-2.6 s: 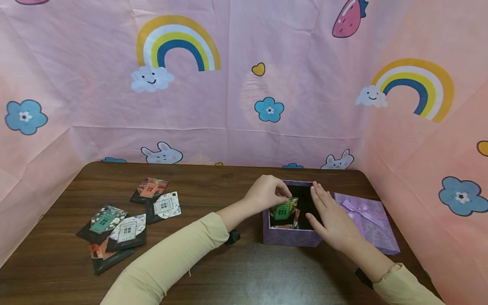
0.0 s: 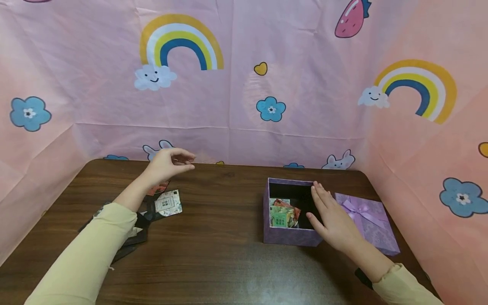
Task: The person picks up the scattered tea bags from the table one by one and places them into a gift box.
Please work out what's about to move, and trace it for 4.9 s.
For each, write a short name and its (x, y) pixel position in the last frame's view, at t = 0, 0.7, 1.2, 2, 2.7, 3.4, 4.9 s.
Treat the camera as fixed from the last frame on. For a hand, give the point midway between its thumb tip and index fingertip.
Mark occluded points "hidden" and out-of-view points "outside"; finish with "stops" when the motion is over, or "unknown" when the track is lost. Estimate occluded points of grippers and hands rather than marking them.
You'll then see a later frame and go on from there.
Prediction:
orange-red tea bag: (158, 188) (158, 188) (158, 188) (154, 184) (154, 184) (145, 179) (224, 182)
left hand: (187, 162) (154, 167) (147, 172) (148, 181) (150, 181) (138, 168) (213, 166)

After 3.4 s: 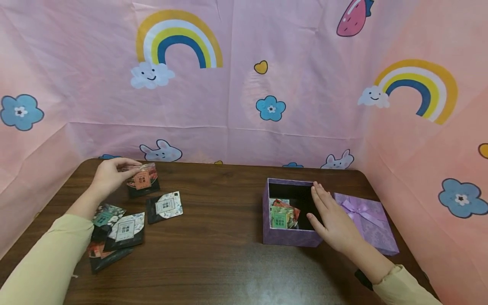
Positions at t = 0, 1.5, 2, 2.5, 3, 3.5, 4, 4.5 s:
orange-red tea bag: (143, 180) (224, 183) (256, 186) (281, 191) (287, 208) (286, 211) (286, 215) (282, 220)
left hand: (135, 168) (212, 167) (243, 169) (269, 176) (281, 195) (281, 199) (280, 202) (280, 198)

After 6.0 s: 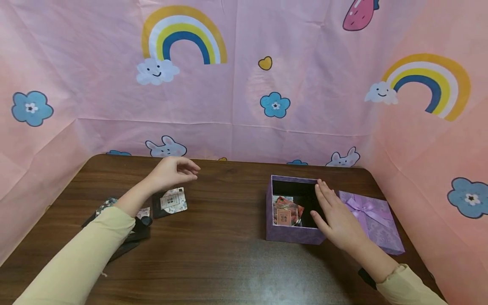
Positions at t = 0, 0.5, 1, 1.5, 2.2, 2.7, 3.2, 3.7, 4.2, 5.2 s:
white floral tea bag: (170, 202) (170, 202) (170, 202) (172, 200) (171, 199) (169, 197) (166, 193) (181, 185) (207, 178) (278, 176)
left hand: (190, 174) (176, 180) (175, 188) (175, 194) (175, 191) (170, 183) (162, 174) (168, 170) (191, 163) (258, 160)

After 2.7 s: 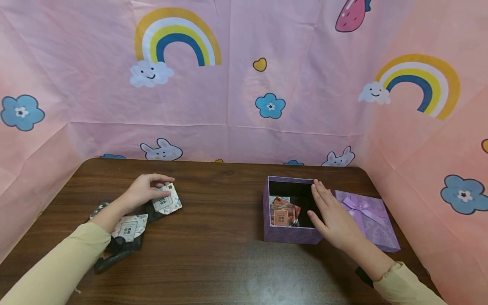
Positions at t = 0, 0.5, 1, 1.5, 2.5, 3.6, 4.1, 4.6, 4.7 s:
white floral tea bag: (165, 201) (162, 196) (177, 188) (203, 180) (274, 177) (286, 204) (288, 208) stops
left hand: (166, 186) (158, 177) (164, 173) (187, 166) (254, 161) (277, 187) (278, 192) (275, 193) (274, 194)

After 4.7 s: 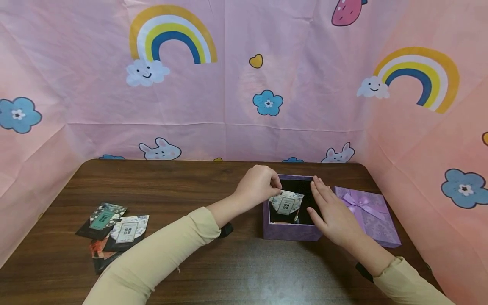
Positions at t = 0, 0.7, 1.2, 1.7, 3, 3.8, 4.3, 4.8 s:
left hand: (273, 191) (267, 188) (246, 188) (203, 185) (111, 190) (94, 203) (99, 208) (101, 209)

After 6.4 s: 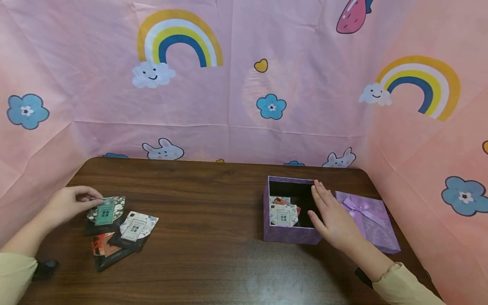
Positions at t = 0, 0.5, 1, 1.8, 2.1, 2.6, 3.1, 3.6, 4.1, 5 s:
dark green floral tea bag: (105, 214) (111, 201) (136, 187) (187, 180) (205, 175) (239, 169) (276, 176) (286, 193) (285, 206) (285, 210)
left hand: (96, 201) (92, 189) (119, 174) (170, 166) (188, 161) (224, 152) (262, 159) (274, 177) (275, 191) (272, 192)

